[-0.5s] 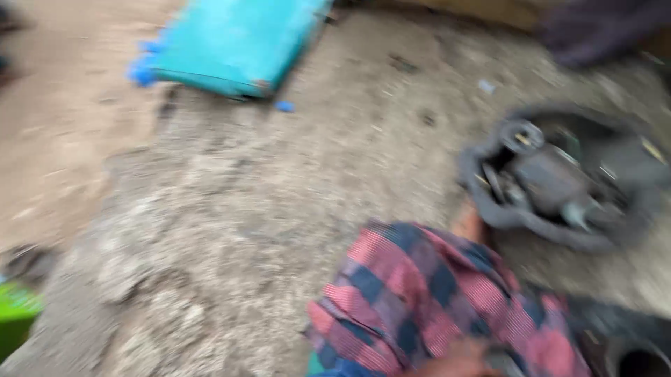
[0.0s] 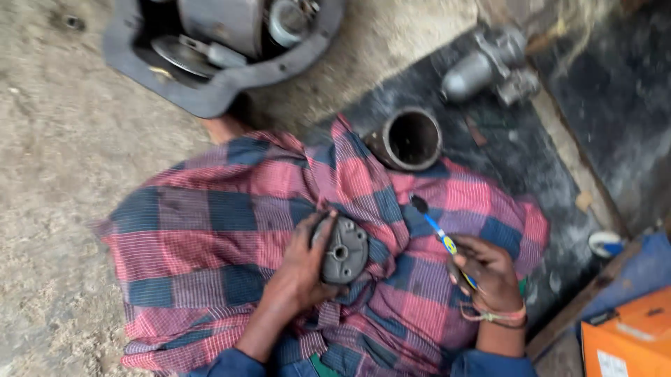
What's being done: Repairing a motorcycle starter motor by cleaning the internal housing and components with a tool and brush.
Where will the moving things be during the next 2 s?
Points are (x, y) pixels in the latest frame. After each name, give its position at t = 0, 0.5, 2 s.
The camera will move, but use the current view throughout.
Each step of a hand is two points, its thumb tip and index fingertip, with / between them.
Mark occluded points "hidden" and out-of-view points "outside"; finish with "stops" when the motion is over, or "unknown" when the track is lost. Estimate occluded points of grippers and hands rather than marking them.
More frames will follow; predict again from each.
gray metal starter motor end cap: (341, 250) (259, 224) (298, 230)
blue and yellow toothbrush: (443, 239) (444, 229) (353, 229)
left hand: (343, 300)/(335, 211) (211, 233)/(252, 200) (253, 231)/(284, 220)
right hand: (459, 254)/(447, 238) (451, 262)/(451, 232) (380, 251)/(352, 231)

